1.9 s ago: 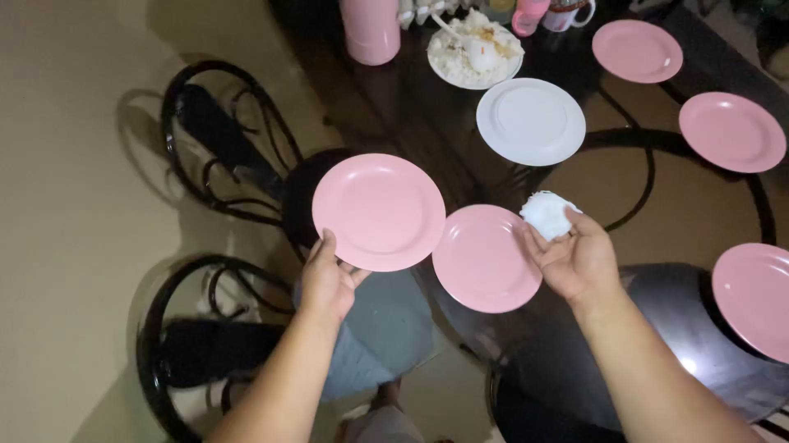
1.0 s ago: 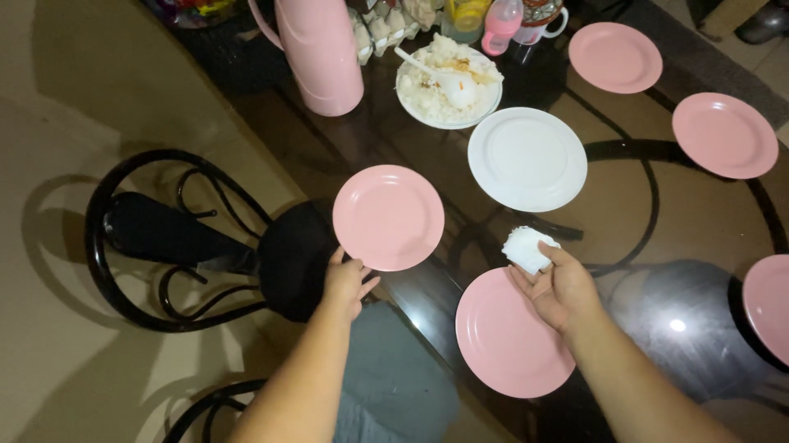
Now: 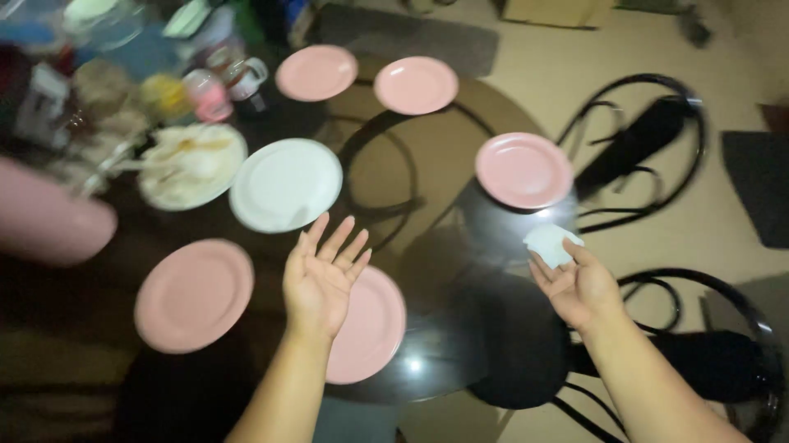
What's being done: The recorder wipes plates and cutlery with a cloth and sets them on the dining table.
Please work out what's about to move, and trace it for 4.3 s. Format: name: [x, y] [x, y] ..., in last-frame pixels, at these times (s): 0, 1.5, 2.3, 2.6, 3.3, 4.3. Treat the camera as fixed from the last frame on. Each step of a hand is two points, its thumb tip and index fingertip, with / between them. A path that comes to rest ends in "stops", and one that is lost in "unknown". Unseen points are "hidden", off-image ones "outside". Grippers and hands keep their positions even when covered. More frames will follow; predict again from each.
small white cloth: [552, 244] outside outside [739, 73] outside outside
left hand: [301, 236]/[326, 213] [703, 102]/[712, 114] [672, 56]/[676, 57] [625, 64]/[627, 60] outside outside
right hand: [566, 241]/[553, 234] outside outside [750, 69]/[738, 67] outside outside

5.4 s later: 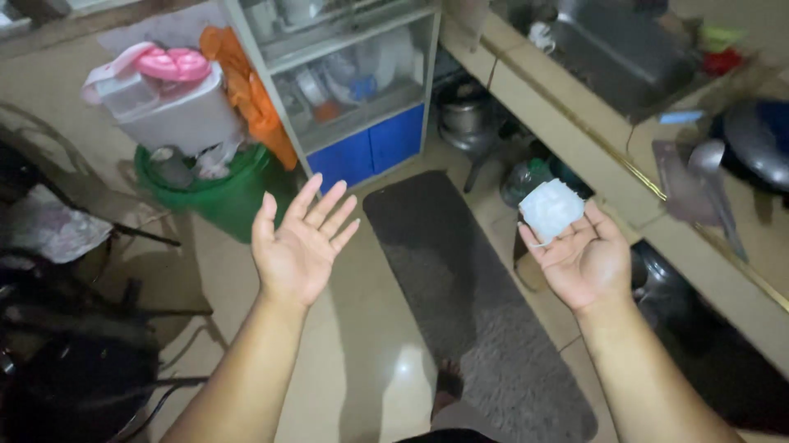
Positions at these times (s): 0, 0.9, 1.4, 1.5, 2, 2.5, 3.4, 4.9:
small white cloth: [551, 209] [521, 43] outside outside outside outside outside outside
clear cabinet door with sticker: [302, 20] [302, 20] [302, 20] [302, 20] [302, 20] outside outside outside
left hand: [264, 196]/[321, 176] [328, 50]/[359, 47] outside outside outside outside [351, 26]/[361, 46] outside
right hand: [592, 203]/[556, 188] [551, 27]/[525, 27] outside outside outside outside outside outside

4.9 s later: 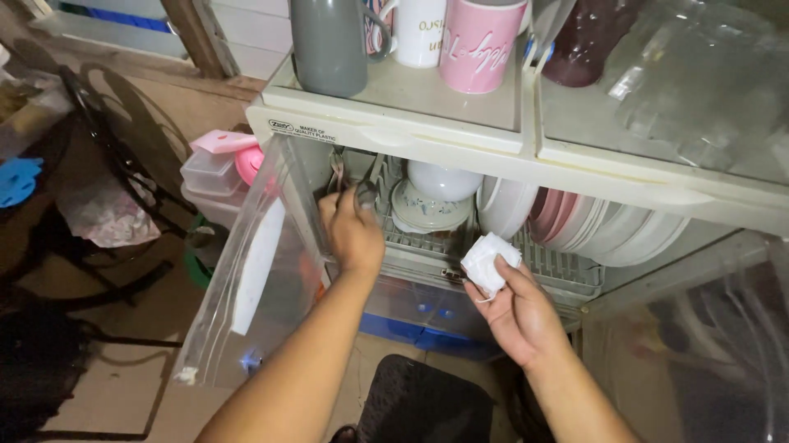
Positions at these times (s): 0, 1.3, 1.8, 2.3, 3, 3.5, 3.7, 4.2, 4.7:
small white cloth: [489, 262] [518, 359] [477, 340] [279, 406] outside outside outside outside outside
metal spoon: hidden [486, 382] [452, 366] outside outside outside outside outside outside
left hand: [358, 207]/[353, 185] [493, 399]/[503, 370] [446, 387]/[459, 374] outside outside outside outside outside outside
right hand: [503, 260]/[495, 245] [523, 361]/[528, 345] [473, 345]/[482, 331] [286, 406]/[285, 388] outside outside outside outside outside

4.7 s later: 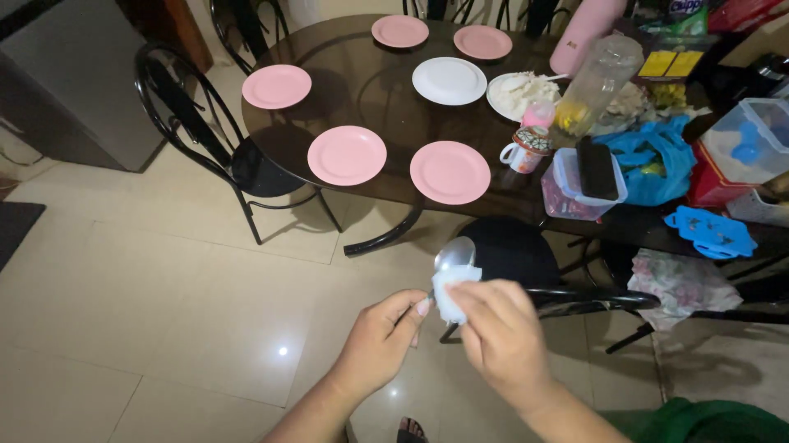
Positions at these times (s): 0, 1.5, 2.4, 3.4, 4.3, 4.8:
small white cloth: [454, 293] [434, 290] [443, 256] [418, 192] [461, 140] [467, 186]
metal spoon: [438, 289] [428, 286] [427, 235] [409, 136] [410, 195] [407, 183]
left hand: [426, 307]/[433, 307] [416, 296]/[433, 292] [429, 238]/[437, 234] [407, 126]/[411, 132] [414, 193]/[417, 199] [401, 188]/[404, 181]
right hand: [466, 317]/[451, 289] [447, 317]/[426, 289] [451, 258]/[453, 254] [425, 178]/[415, 186] [461, 143]/[463, 132] [473, 181]/[475, 181]

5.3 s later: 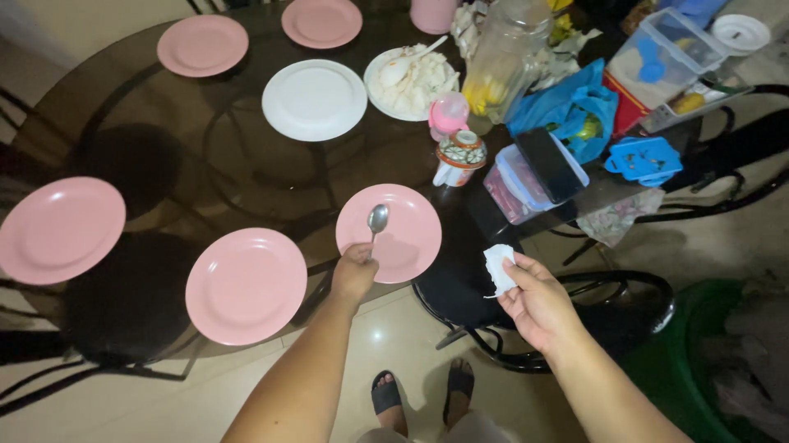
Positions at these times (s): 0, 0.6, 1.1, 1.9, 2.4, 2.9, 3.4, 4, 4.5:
small white cloth: [501, 268] [685, 343] outside hidden hidden outside outside outside hidden
metal spoon: [371, 242] [383, 216] stops
left hand: [376, 263]/[373, 245] [461, 228]/[470, 213] outside outside outside outside outside outside outside
right hand: [509, 262]/[507, 255] [703, 349]/[686, 335] outside unknown

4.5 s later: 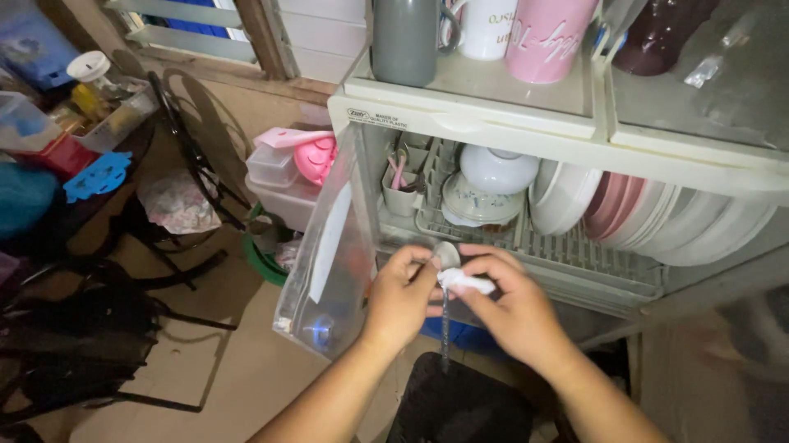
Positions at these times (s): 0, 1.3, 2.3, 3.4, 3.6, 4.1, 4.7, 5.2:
small white cloth: [465, 282] [312, 356] outside outside outside outside outside outside
metal spoon: [445, 302] [303, 387] outside outside outside outside outside outside
left hand: [434, 262]/[432, 260] [295, 406]/[306, 411] outside outside outside outside outside outside
right hand: [462, 291]/[464, 276] [310, 364]/[311, 348] outside outside outside outside outside outside

